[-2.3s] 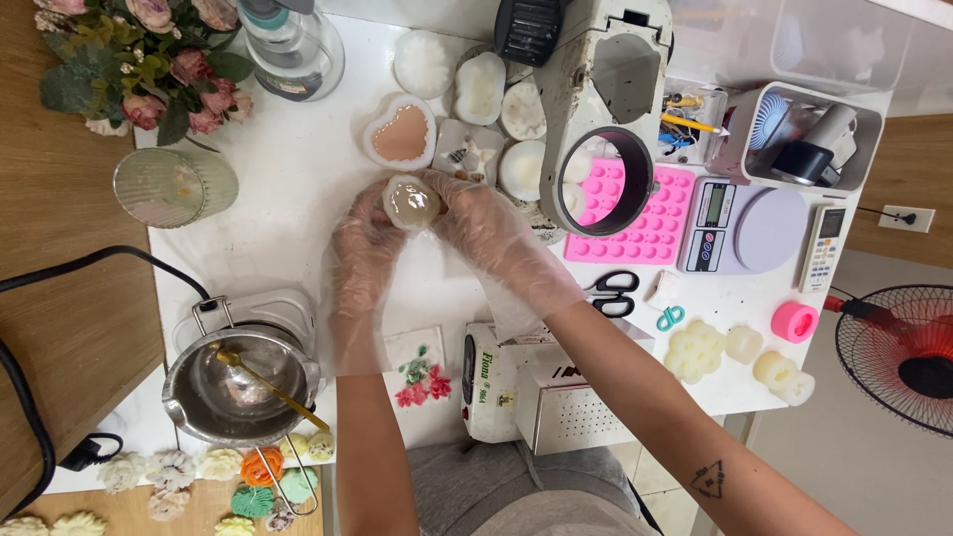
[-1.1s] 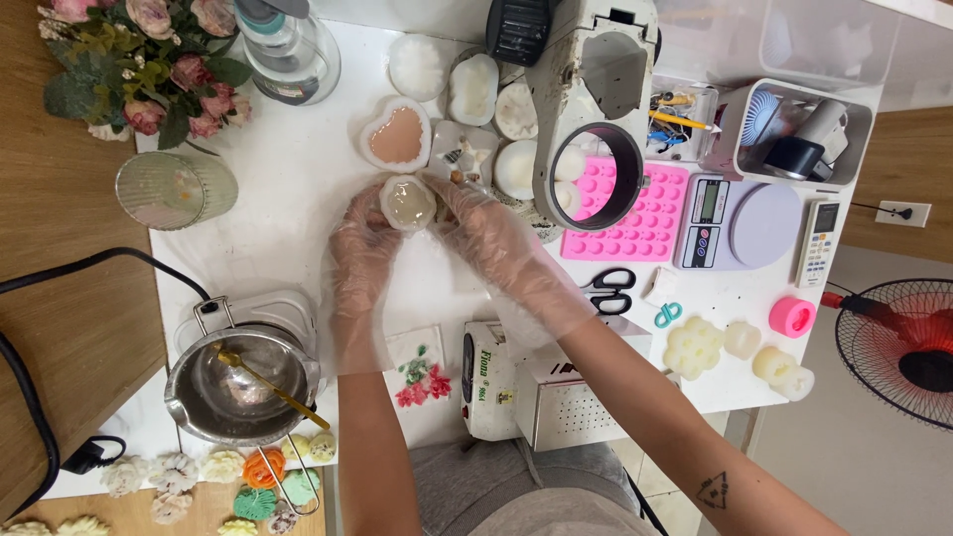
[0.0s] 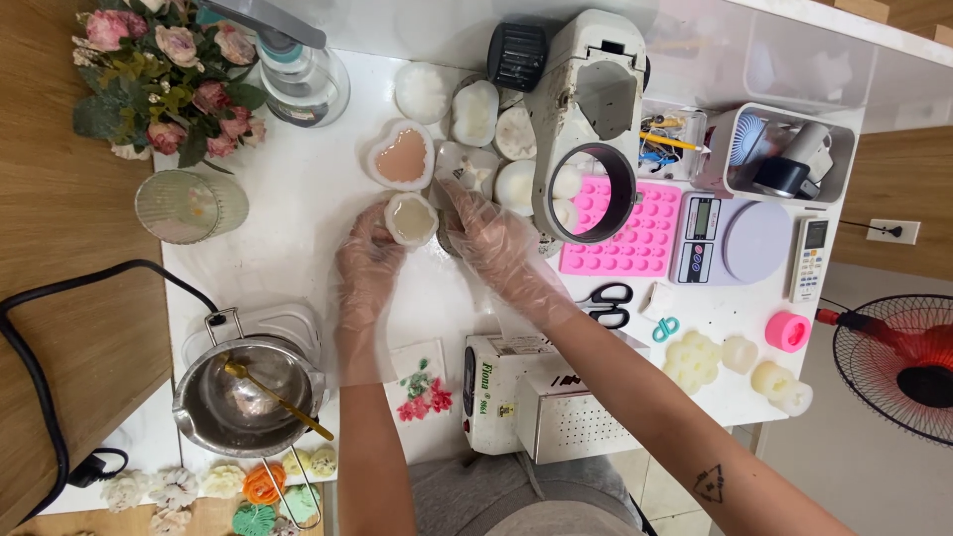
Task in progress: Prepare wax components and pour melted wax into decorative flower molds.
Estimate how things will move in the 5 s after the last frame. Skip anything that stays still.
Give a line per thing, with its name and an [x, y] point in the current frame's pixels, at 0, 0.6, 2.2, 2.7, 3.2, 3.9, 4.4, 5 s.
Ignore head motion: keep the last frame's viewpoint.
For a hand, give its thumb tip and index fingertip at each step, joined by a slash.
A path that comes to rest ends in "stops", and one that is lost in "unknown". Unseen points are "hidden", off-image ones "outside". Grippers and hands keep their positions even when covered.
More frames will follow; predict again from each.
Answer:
round silicone mold with wax: [411, 219] [413, 218] [378, 171] stops
gold stirring spoon: [277, 398] [277, 398] [277, 398] [277, 398] [277, 398] [277, 398] [202, 361] [152, 383]
left hand: [407, 242]/[392, 204] [413, 242]/[393, 202] outside outside outside outside outside [236, 467]/[275, 418]
right hand: [451, 222]/[445, 178] [460, 222]/[453, 175] [691, 390]/[775, 341] [591, 431]/[632, 372] [356, 410]/[360, 357] [284, 323]/[332, 302] [245, 330]/[255, 310] [166, 337]/[143, 325]

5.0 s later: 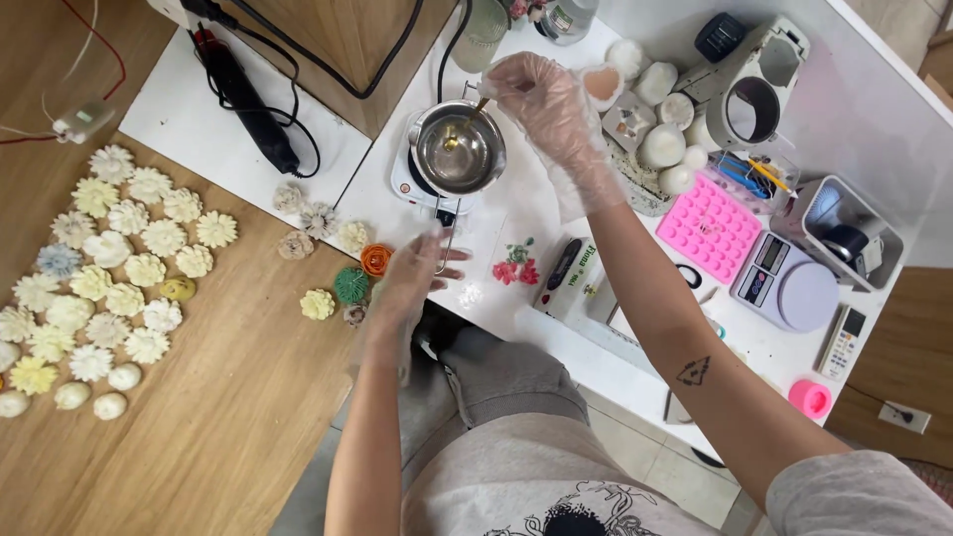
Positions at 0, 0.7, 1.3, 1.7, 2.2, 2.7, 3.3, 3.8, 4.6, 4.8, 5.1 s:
white pointed-petal wax flower: [319, 219] [319, 219] [339, 218] [334, 194] [382, 171] [476, 159] [468, 154] stops
white wax rose: [290, 198] [290, 198] [290, 198] [290, 198] [290, 198] [290, 198] [290, 198] [290, 198] [351, 205] [385, 220] [448, 237]
left hand: [435, 232]/[453, 235] [296, 235]/[314, 242] [331, 214]/[329, 220] [330, 184]/[336, 191] [358, 166]/[371, 153] [465, 139]/[461, 146] [361, 114]/[353, 124] [260, 214]/[293, 177] [338, 198]/[355, 201] [363, 197]/[409, 207] [456, 266]/[447, 212]
right hand: [498, 96]/[497, 80] [500, 96]/[512, 75] [613, 216]/[627, 201] [599, 200]/[612, 186] [596, 196]/[605, 182] [616, 232]/[621, 218] [615, 234]/[622, 218] [573, 217]/[579, 202] [570, 225]/[574, 209] [553, 228]/[554, 213] [552, 246]/[550, 225]

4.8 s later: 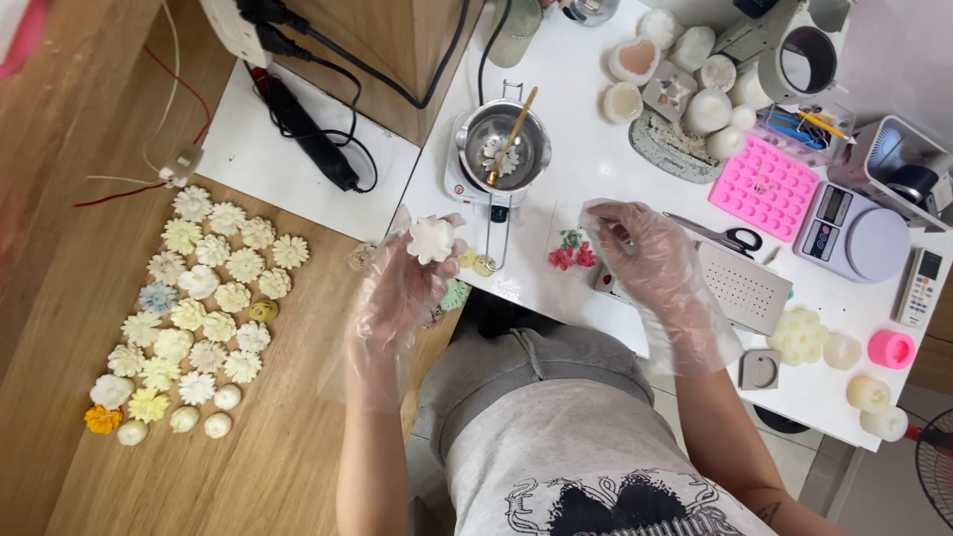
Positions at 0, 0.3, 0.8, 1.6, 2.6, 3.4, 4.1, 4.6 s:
white wax rose: [430, 240] [495, 253] [566, 288] [550, 292] [521, 279] [481, 152] [475, 145] [475, 145]
left hand: [408, 222]/[449, 222] [507, 279]/[490, 226] [570, 325]/[543, 247] [553, 322]/[538, 260] [529, 311]/[498, 239] [366, 362]/[334, 353] [355, 391]/[339, 383] [365, 357]/[362, 349]
right hand: [594, 228]/[593, 212] [594, 244]/[590, 224] [607, 273]/[611, 258] [578, 319]/[595, 288] [548, 279]/[551, 269] [477, 150]/[495, 153] [600, 165]/[605, 187] [594, 205]/[609, 222]

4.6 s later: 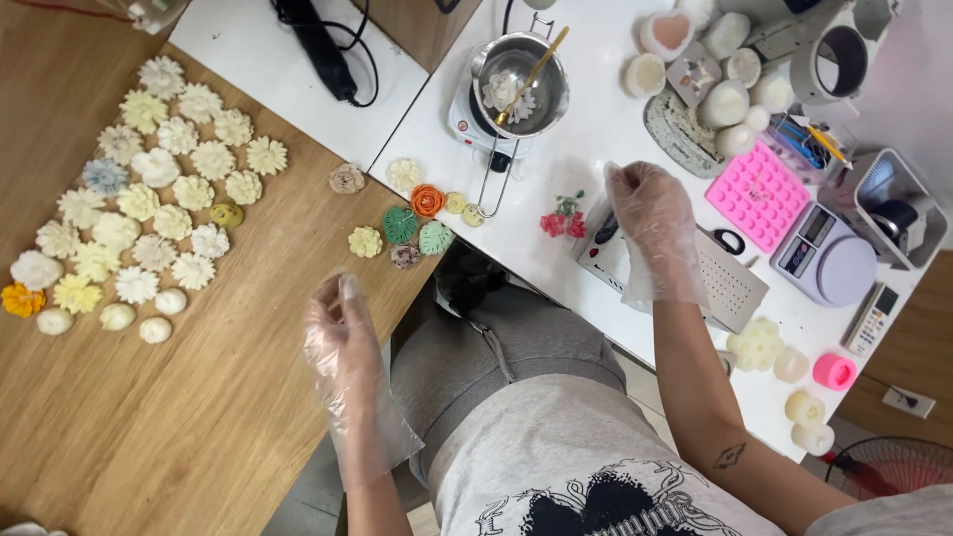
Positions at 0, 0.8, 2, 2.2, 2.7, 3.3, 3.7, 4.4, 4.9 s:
white wax rose: [499, 92] [499, 92] [499, 92] [499, 92] [499, 92] [499, 92] [499, 92] [514, 63] [526, 40]
beige wax flower: [345, 179] [360, 179] [378, 189] stops
purple-speckled wax flower: [405, 255] [405, 255] [402, 249] [402, 251] [428, 233] [489, 204] [478, 220] [447, 205] [439, 205]
left hand: [347, 281]/[344, 275] [341, 160]/[340, 165] [329, 242]/[333, 242] [337, 255]/[334, 254] [341, 260]/[339, 252] [428, 206]/[451, 198] [441, 225]/[459, 209] [407, 209]/[435, 200] [405, 213]/[424, 206]
right hand: [610, 170]/[620, 192] [458, 244]/[461, 242] [395, 264]/[428, 243] [391, 269]/[425, 249] [438, 232]/[414, 233] [484, 230]/[497, 166] [469, 260]/[474, 169] [498, 94]/[493, 80] [548, 33]/[547, 32]

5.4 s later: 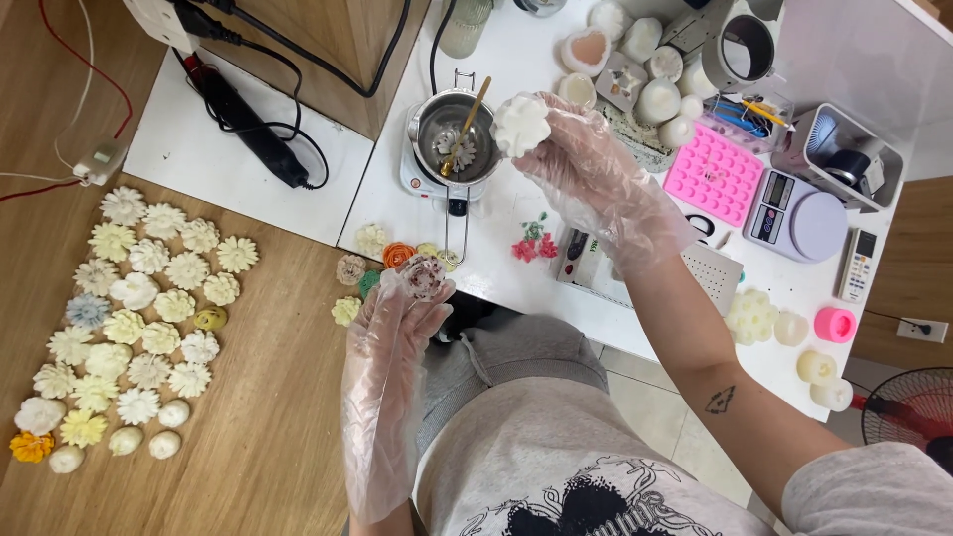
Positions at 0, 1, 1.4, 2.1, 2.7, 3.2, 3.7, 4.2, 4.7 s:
white wax rose: [520, 125] [447, 256] [465, 221] [448, 258] [401, 285] [337, 325] [346, 313] [366, 258] [383, 248]
purple-speckled wax flower: [421, 278] [415, 250] [413, 240] [417, 239] [370, 270] [303, 320] [309, 308] [327, 243] [348, 228]
cream wax flower: [372, 238] [372, 238] [372, 238] [372, 238] [372, 238] [372, 238] [384, 239] [399, 239] [418, 230]
left hand: [393, 288]/[410, 273] [396, 273]/[429, 244] [368, 260]/[402, 229] [378, 262]/[405, 230] [334, 294]/[354, 263] [272, 349]/[295, 312] [272, 338]/[300, 297] [296, 275]/[314, 238] [312, 256]/[334, 221]
right hand: [547, 108]/[522, 99] [461, 251]/[456, 236] [482, 220]/[481, 206] [465, 278]/[475, 241] [494, 274]/[491, 254] [394, 239]/[374, 219] [387, 233]/[389, 214] [401, 272]/[387, 215] [417, 263]/[407, 202]

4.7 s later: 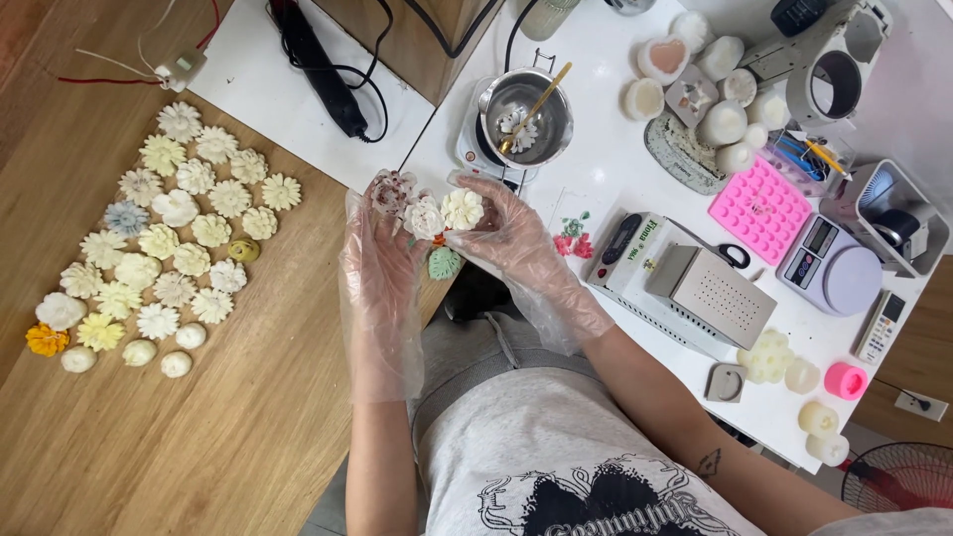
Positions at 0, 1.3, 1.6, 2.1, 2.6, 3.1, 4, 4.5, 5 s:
white wax rose: [423, 219] [354, 271] [349, 266] [378, 233] [397, 213] [431, 163] [422, 169] stops
purple-speckled wax flower: [393, 192] [319, 258] [314, 256] [349, 222] [334, 231] [344, 236] [422, 296] [354, 228] [335, 218]
cream wax flower: [462, 208] [401, 217] [408, 202] stops
left hand: [355, 210]/[380, 183] [288, 273]/[311, 246] [288, 274]/[303, 247] [318, 241]/[340, 214] [297, 244]/[319, 226] [302, 253]/[328, 228] [388, 299]/[411, 289] [330, 334]/[364, 315] [324, 341]/[355, 322]
right hand: [453, 241]/[457, 179] [426, 223]/[390, 203] [405, 234]/[391, 199] [403, 261]/[388, 244] [407, 212]/[415, 206] [427, 161]/[429, 153] [414, 318]/[403, 283] [358, 244]/[334, 222] [371, 237]/[357, 193]

